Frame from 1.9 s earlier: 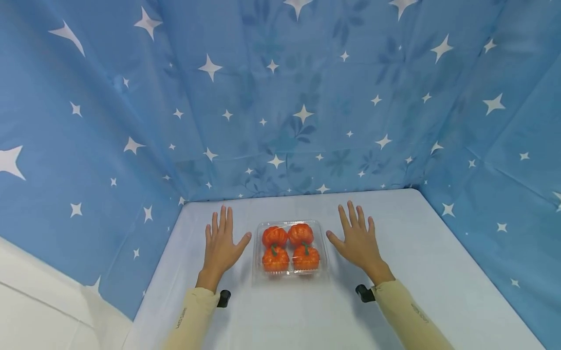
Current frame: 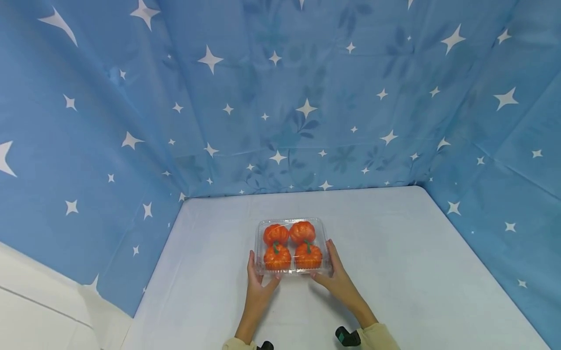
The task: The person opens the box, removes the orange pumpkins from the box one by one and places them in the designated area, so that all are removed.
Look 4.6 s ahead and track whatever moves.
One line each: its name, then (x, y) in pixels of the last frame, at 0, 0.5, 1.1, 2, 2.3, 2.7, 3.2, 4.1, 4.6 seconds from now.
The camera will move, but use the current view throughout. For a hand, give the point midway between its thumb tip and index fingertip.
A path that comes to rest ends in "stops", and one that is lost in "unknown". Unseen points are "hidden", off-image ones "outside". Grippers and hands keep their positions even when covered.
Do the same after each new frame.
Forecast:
clear plastic clamshell box: (292, 246) (292, 246) (292, 245) (291, 245) (291, 244) (290, 236) stops
right hand: (324, 258) (323, 258) (324, 257) (330, 254) (330, 232) (325, 195) (325, 186) (326, 200) (309, 202)

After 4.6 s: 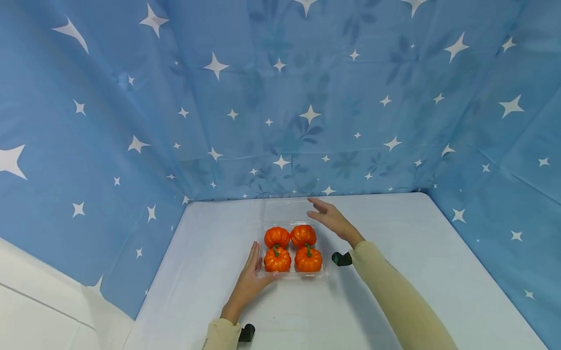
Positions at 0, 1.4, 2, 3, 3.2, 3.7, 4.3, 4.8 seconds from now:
small orange pumpkin: (303, 236) (301, 226) (315, 222) (346, 232) (344, 236) stops
right hand: (312, 206) (303, 222) (320, 215) (355, 226) (354, 230) (352, 232) (357, 222) (356, 206)

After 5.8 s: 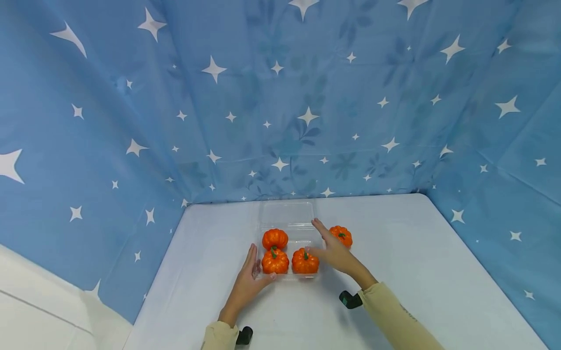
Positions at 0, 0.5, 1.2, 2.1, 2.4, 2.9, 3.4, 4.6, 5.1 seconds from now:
small orange pumpkin: (305, 262) (305, 262) (303, 262) (308, 251) (315, 248) (330, 250) (342, 252) (346, 263) (346, 263)
right hand: (313, 234) (302, 246) (301, 262) (308, 246) (316, 245) (330, 245) (343, 248) (349, 259) (351, 253)

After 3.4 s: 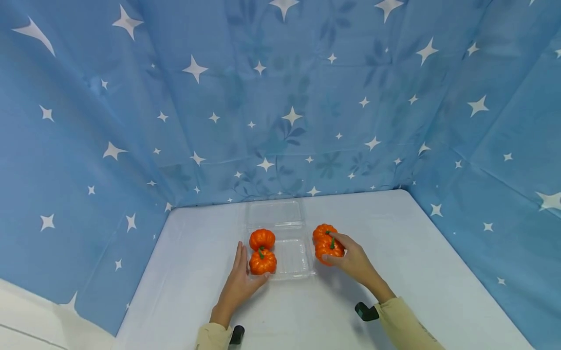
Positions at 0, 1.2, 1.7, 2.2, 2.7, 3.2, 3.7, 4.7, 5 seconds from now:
right hand: (330, 245) (335, 256) (337, 250) (331, 231) (300, 228) (273, 230) (260, 234) stops

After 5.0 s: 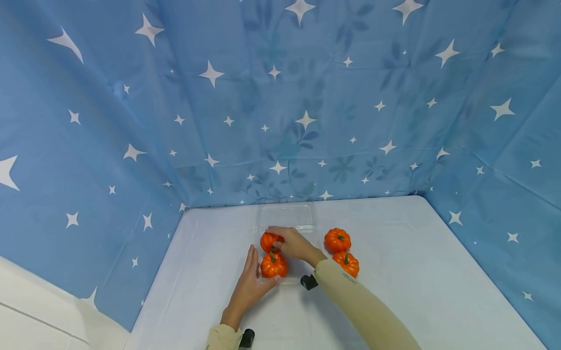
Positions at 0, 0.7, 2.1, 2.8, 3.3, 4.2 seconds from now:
small orange pumpkin: (273, 241) (280, 236) (339, 221) (369, 234) (365, 241) (365, 240)
right hand: (273, 239) (284, 229) (353, 214) (385, 230) (383, 237) (386, 231)

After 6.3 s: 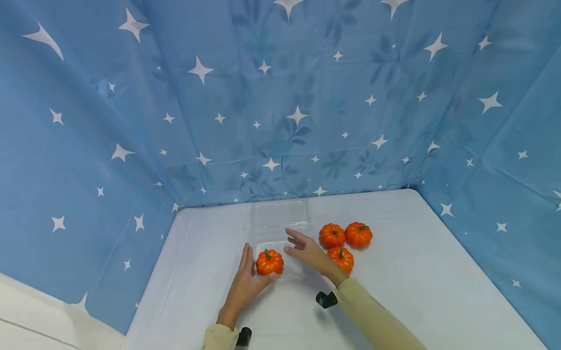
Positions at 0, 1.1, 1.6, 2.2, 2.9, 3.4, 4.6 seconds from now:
small orange pumpkin: (270, 262) (268, 262) (269, 259) (276, 254) (294, 247) (312, 243) (369, 250)
right hand: (288, 239) (275, 259) (275, 256) (282, 250) (301, 244) (321, 241) (380, 246)

